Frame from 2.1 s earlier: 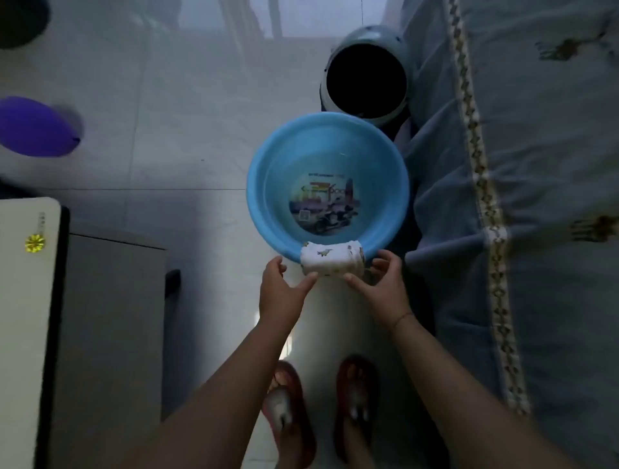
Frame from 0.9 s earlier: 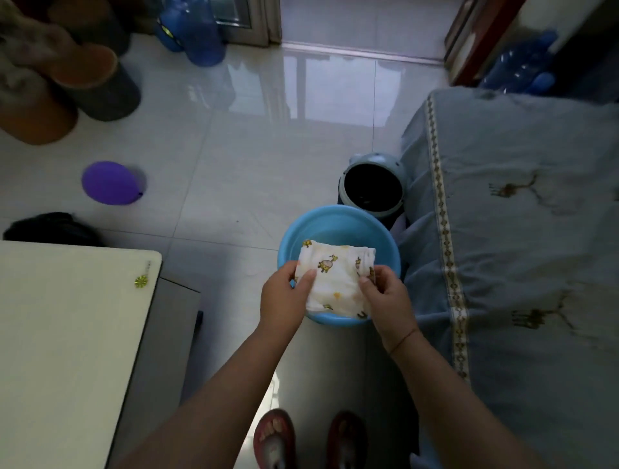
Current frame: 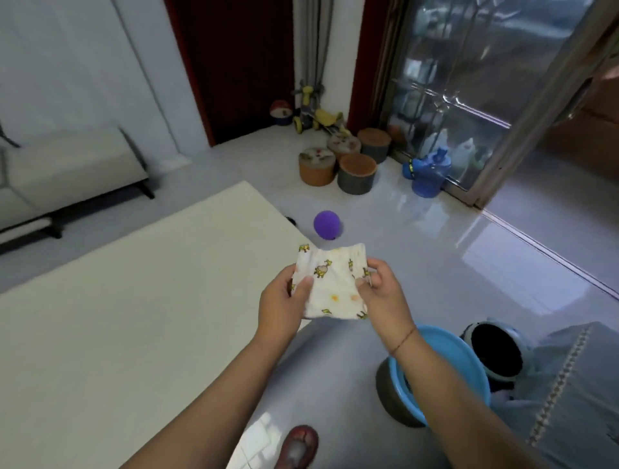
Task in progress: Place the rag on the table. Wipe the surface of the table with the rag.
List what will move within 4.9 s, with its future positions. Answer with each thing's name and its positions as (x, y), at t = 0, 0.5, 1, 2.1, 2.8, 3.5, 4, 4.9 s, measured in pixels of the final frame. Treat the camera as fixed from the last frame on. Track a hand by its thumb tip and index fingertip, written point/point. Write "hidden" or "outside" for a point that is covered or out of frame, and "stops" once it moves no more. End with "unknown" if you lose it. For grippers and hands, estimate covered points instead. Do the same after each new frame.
white rag with yellow animal print: (332, 281) (56, 411) outside outside outside outside outside outside
left hand: (308, 278)/(313, 271) outside/(7, 418) outside outside outside outside outside outside
right hand: (357, 281)/(356, 263) (102, 381)/(79, 365) outside outside outside outside outside outside

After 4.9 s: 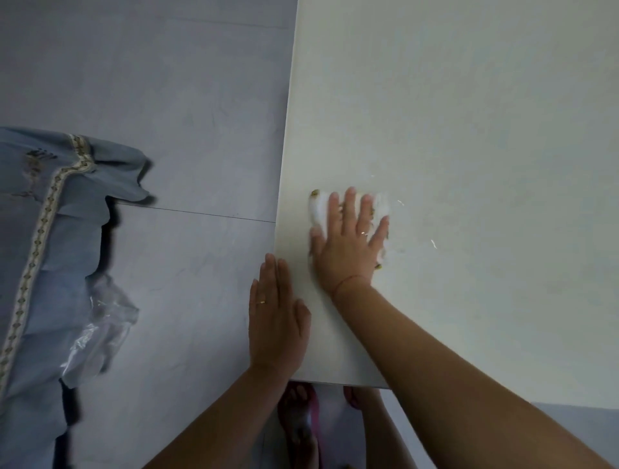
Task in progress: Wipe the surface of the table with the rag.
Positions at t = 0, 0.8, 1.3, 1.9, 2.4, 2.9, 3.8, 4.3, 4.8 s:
white rag with yellow animal print: (348, 230) (366, 184) (375, 140) (329, 130) (334, 111) (322, 91) (328, 54) (329, 33) (326, 5)
left hand: (296, 298)/(279, 263) (304, 279)/(283, 248) (327, 226)/(303, 195) (328, 228)/(302, 197) (323, 186)/(297, 158) (335, 154)/(309, 128) (336, 122)/(307, 93) (336, 86)/(309, 59) (337, 89)/(310, 60)
right hand: (317, 228)/(335, 194) (344, 191)/(347, 157) (352, 138)/(363, 108) (303, 135)/(311, 103) (311, 121)/(310, 91) (299, 104)/(295, 75) (304, 59)/(307, 29) (306, 40)/(306, 13) (301, 11)/outside

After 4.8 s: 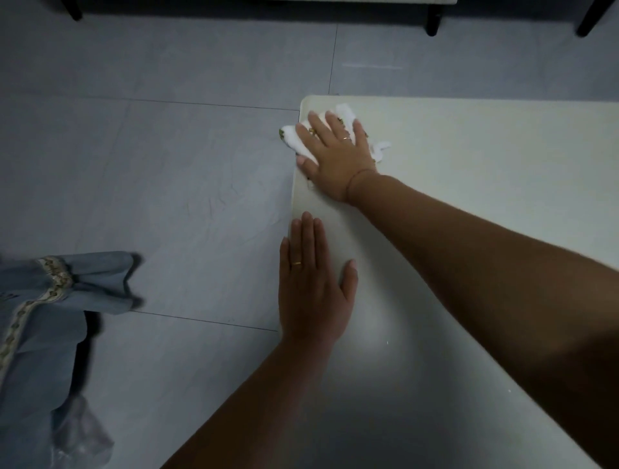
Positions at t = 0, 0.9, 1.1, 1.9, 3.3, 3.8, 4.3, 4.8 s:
white rag with yellow animal print: (331, 144) (448, 131) (394, 157) (472, 201) (516, 313) (483, 385) (467, 450) outside
left hand: (348, 259)/(312, 221) (348, 258)/(312, 220) (348, 259)/(313, 220) (382, 292)/(348, 251) (402, 389)/(369, 335) outside/(373, 413) outside/(373, 435) outside/(375, 441)
right hand: (301, 154)/(301, 122) (418, 130)/(436, 102) (368, 162)/(371, 130) (439, 202)/(456, 168) (478, 310)/(505, 275) (440, 388)/(466, 343) (428, 462)/(442, 404) outside/(444, 457)

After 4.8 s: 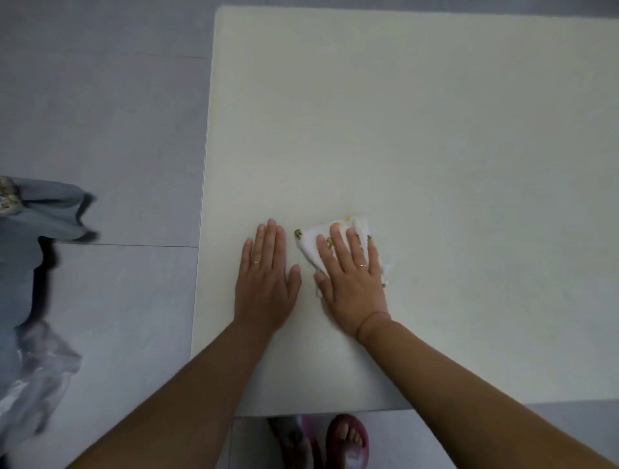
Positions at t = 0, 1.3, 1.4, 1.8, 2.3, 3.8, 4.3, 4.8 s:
white rag with yellow animal print: (344, 255) (373, 354) (368, 358) (399, 356) (425, 364) (425, 282) (415, 265) (430, 241)
left hand: (292, 265)/(276, 232) (295, 348)/(277, 304) (297, 349)/(278, 304) (334, 362)/(314, 321) (332, 362)/(312, 320) (383, 342)/(356, 306) (385, 339)/(359, 300) (380, 271)/(356, 244)
right hand: (321, 270)/(323, 237) (342, 366)/(356, 327) (336, 370)/(351, 336) (376, 368)/(379, 324) (407, 380)/(399, 335) (410, 294)/(403, 256) (399, 273)/(395, 239) (417, 256)/(408, 221)

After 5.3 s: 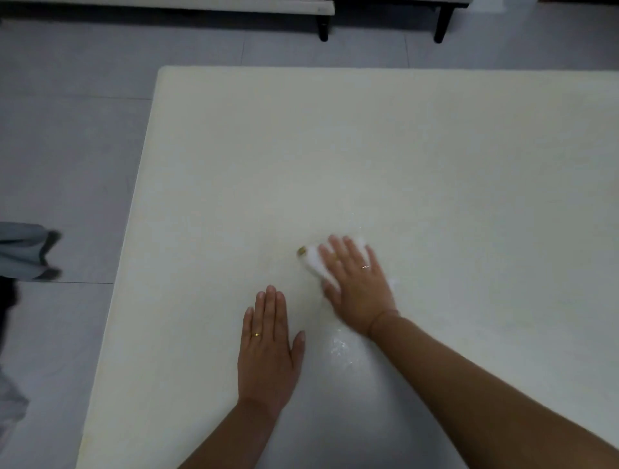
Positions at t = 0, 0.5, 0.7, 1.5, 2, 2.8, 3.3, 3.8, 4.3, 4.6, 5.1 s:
white rag with yellow animal print: (345, 271) (351, 260) (369, 241) (335, 215) (334, 195) (366, 148) (360, 126) (363, 107) (378, 89) (359, 92) (371, 96)
left hand: (298, 328)/(276, 296) (298, 329)/(276, 294) (299, 326)/(277, 293) (318, 261)/(297, 231) (318, 263)/(298, 234) (339, 199)/(316, 176) (336, 195)/(313, 171) (343, 170)/(316, 147) (344, 166)/(316, 143) stops
right hand: (328, 281)/(327, 245) (337, 272)/(330, 239) (347, 239)/(364, 210) (320, 229)/(315, 198) (320, 208)/(311, 179) (345, 147)/(356, 122) (338, 124)/(350, 101) (342, 101)/(356, 81) (362, 83)/(376, 66) (345, 98)/(344, 74) (354, 100)/(354, 78)

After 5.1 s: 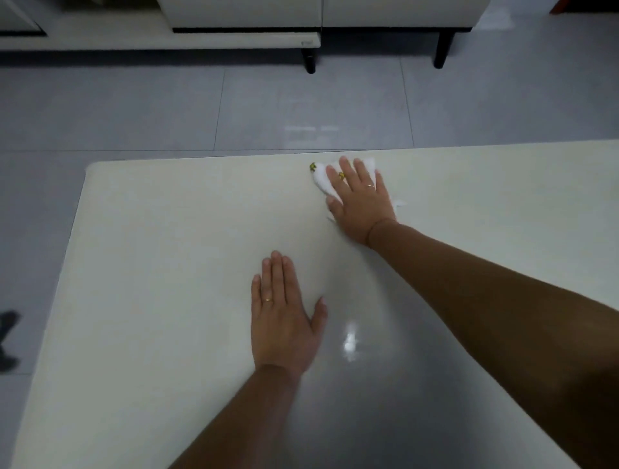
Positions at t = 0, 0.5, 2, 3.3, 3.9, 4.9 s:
white rag with yellow animal print: (352, 190) (387, 206) (416, 288) (494, 379) (528, 419) outside
left hand: (318, 294)/(282, 259) (375, 333)/(340, 297) (372, 347)/(334, 303) (377, 429)/(338, 379) outside/(367, 468) outside
right hand: (331, 196)/(331, 166) (366, 211)/(373, 180) (391, 296)/(398, 257) (474, 391)/(473, 345) (505, 425)/(514, 380) outside

